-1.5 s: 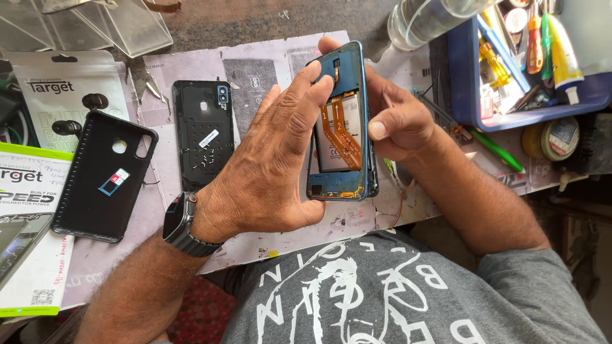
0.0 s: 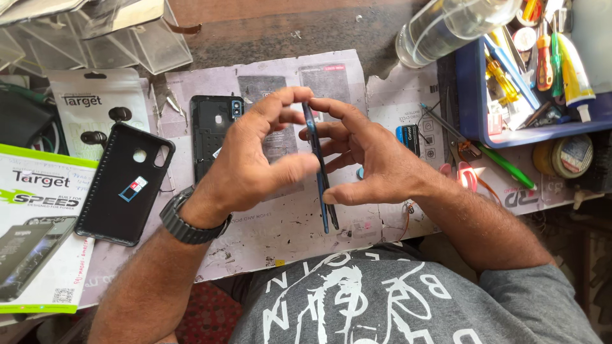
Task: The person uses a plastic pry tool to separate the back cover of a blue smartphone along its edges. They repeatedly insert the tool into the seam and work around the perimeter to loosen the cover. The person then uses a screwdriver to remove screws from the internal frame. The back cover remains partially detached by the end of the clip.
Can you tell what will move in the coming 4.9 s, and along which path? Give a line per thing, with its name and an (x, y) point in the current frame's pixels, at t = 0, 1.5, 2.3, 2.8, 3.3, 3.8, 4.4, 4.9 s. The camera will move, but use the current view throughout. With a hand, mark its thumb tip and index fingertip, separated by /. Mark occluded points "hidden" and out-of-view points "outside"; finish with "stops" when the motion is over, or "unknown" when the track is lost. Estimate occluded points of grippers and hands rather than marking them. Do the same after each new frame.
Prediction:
blue smartphone with exposed internals: (318, 164) (323, 165) (323, 161) (318, 149) (324, 153) stops
light blue plastic pry pick: (361, 173) (361, 163) (348, 155) (345, 149) (350, 147) (352, 151) stops
left hand: (313, 169)/(306, 93) (329, 182)/(321, 90) (336, 175)/(320, 84) (336, 173)/(312, 83) (346, 169)/(315, 89) (346, 169)/(318, 95) stops
right hand: (328, 199)/(314, 101) (363, 172)/(365, 157) (345, 164)/(354, 149) (345, 160)/(361, 147) (349, 154)/(365, 144) (351, 157)/(369, 147) stops

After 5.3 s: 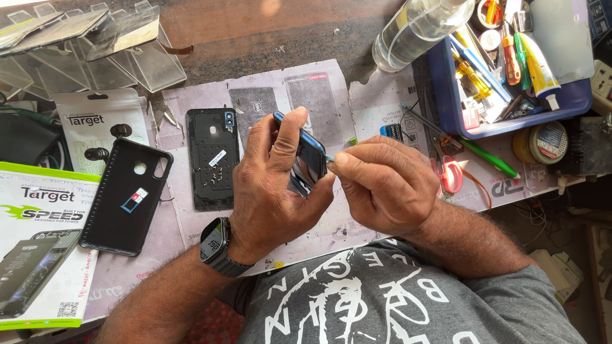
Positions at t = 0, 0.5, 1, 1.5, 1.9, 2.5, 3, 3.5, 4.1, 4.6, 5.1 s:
blue smartphone with exposed internals: (308, 161) (299, 160) (302, 173) (299, 174) (312, 206) (309, 164) (305, 169) (319, 148) (317, 131) (306, 151) (302, 153)
left hand: (331, 174)/(298, 109) (313, 163)/(284, 93) (307, 172)/(285, 95) (284, 154)/(307, 117) (284, 134)/(321, 140) (310, 154)/(290, 106) (299, 146)/(290, 117) (307, 179)/(300, 134) (307, 182)/(305, 137) (316, 169)/(284, 104) (310, 160)/(288, 106)
right hand: (332, 164)/(344, 157) (339, 169)/(341, 155) (320, 197)/(310, 116) (330, 207)/(290, 213) (323, 198)/(288, 183) (320, 183)/(298, 98) (313, 177)/(296, 112) (325, 145)/(322, 91) (320, 143)/(331, 86) (316, 172)/(318, 95) (315, 177)/(304, 108)

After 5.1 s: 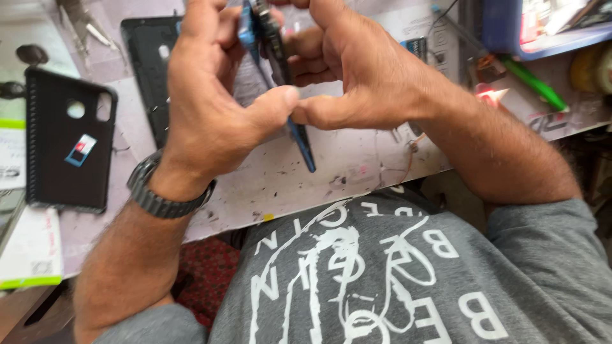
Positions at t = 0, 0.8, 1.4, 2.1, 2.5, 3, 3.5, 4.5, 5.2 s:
blue smartphone with exposed internals: (279, 78) (262, 67) (257, 72) (258, 70) (258, 78) (256, 80) (254, 75) (251, 59) (247, 53)
light blue plastic pry pick: hidden (403, 102) (317, 130) (324, 130) (330, 151) (330, 140) (325, 140) (331, 126) (330, 125)
left hand: (291, 90)/outside (271, 73)/outside (271, 71)/(229, 12) (270, 69)/(224, 11) (268, 75)/(230, 23) (252, 51)/(236, 30) (243, 37)/(233, 39) (214, 19)/outside (222, 22)/outside
right hand: (299, 114)/(278, 1) (404, 101)/(404, 90) (320, 138)/(324, 116) (320, 138)/(330, 123) (326, 156)/(333, 145) (327, 149)/(336, 134) (321, 145)/(331, 137) (323, 131)/(341, 124) (327, 130)/(344, 124)

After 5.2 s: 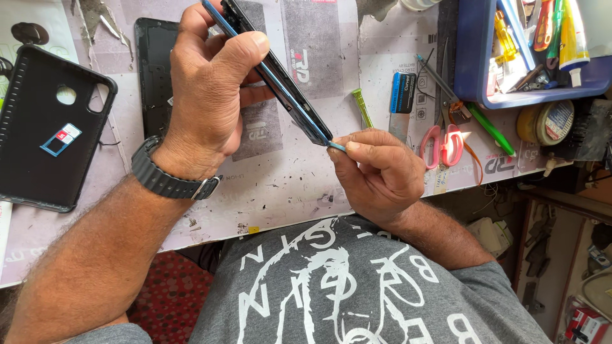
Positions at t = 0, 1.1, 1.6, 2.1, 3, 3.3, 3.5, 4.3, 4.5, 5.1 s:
blue smartphone with exposed internals: (273, 72) (281, 82) (303, 84) (310, 78) (324, 66) (319, 63) (319, 67) (314, 68) (315, 66) (309, 70)
light blue plastic pry pick: (338, 146) (349, 154) stops
left hand: (257, 42)/(240, 13) (266, 52)/(260, 0) (305, 83)/outside (329, 116)/(289, 12) (336, 148)/(296, 15) (321, 141)/(303, 15) (318, 145)/(314, 16) (310, 146)/(309, 22) (335, 152)/(302, 12) (316, 142)/(291, 24)
right hand: (335, 151)/(354, 147) (342, 146)/(348, 118) (327, 149)/(308, 64) (327, 141)/(316, 47) (334, 120)/(331, 37) (327, 126)/(329, 39) (320, 130)/(328, 39) (317, 132)/(328, 38) (321, 129)/(325, 36) (325, 128)/(329, 37)

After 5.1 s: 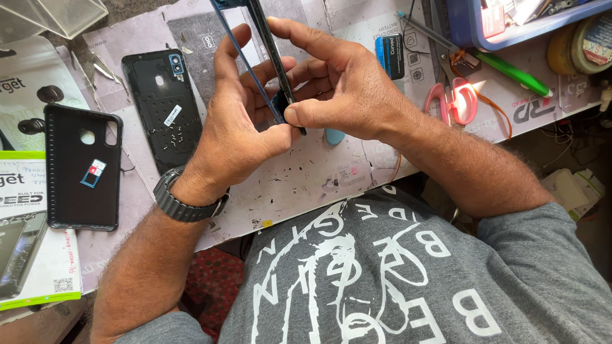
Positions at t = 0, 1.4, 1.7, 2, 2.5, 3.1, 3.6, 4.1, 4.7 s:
blue smartphone with exposed internals: (264, 62) (303, 81) (322, 126) (328, 137) (314, 119) (292, 129) (299, 136) (326, 149) (335, 152)
left hand: (290, 131)/(236, 22) (313, 148)/(274, 58) (308, 134)/(279, 63) (309, 126)/(327, 100) (294, 142)/(289, 64) (307, 144)/(265, 30) (279, 127)/(264, 42) (283, 131)/(289, 60) (278, 137)/(284, 88)
right hand: (295, 115)/(277, 23) (312, 162)/(312, 26) (321, 147)/(305, 50) (351, 127)/(286, 79) (331, 138)/(286, 37) (303, 163)/(268, 47) (312, 164)/(266, 58) (379, 156)/(285, 88) (391, 145)/(294, 76)

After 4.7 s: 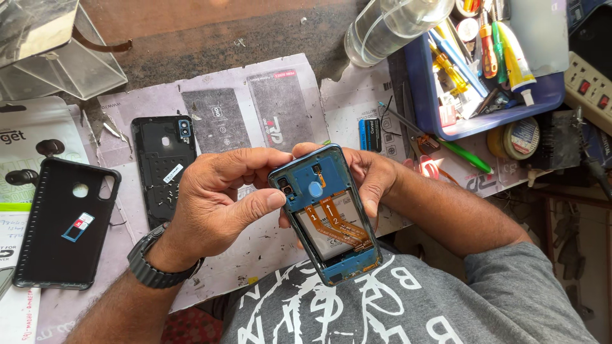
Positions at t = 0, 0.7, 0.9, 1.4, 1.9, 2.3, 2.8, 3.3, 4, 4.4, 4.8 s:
blue smartphone with exposed internals: (325, 214) (300, 210) (282, 198) (273, 201) (272, 197) stops
small lime-green screwdriver: (361, 205) (361, 205) (361, 205) (361, 205) (340, 154) (318, 136) (307, 134) (306, 135) (306, 143) (289, 154) (277, 147)
left hand: (277, 201)/(284, 160) (282, 190)/(282, 160) (274, 177)/(275, 161) (265, 175)/(266, 168) (266, 169)/(253, 149) (267, 176)/(247, 154) (268, 176)/(251, 150) stops
right hand: (370, 210)/(292, 151) (340, 215)/(280, 149) (311, 202)/(276, 150) (350, 166)/(353, 146) (340, 170)/(338, 155) (330, 151)/(335, 115) (323, 146)/(328, 113) (322, 146)/(327, 113) (318, 153)/(313, 133) (302, 171)/(299, 157) (303, 158)/(296, 150)

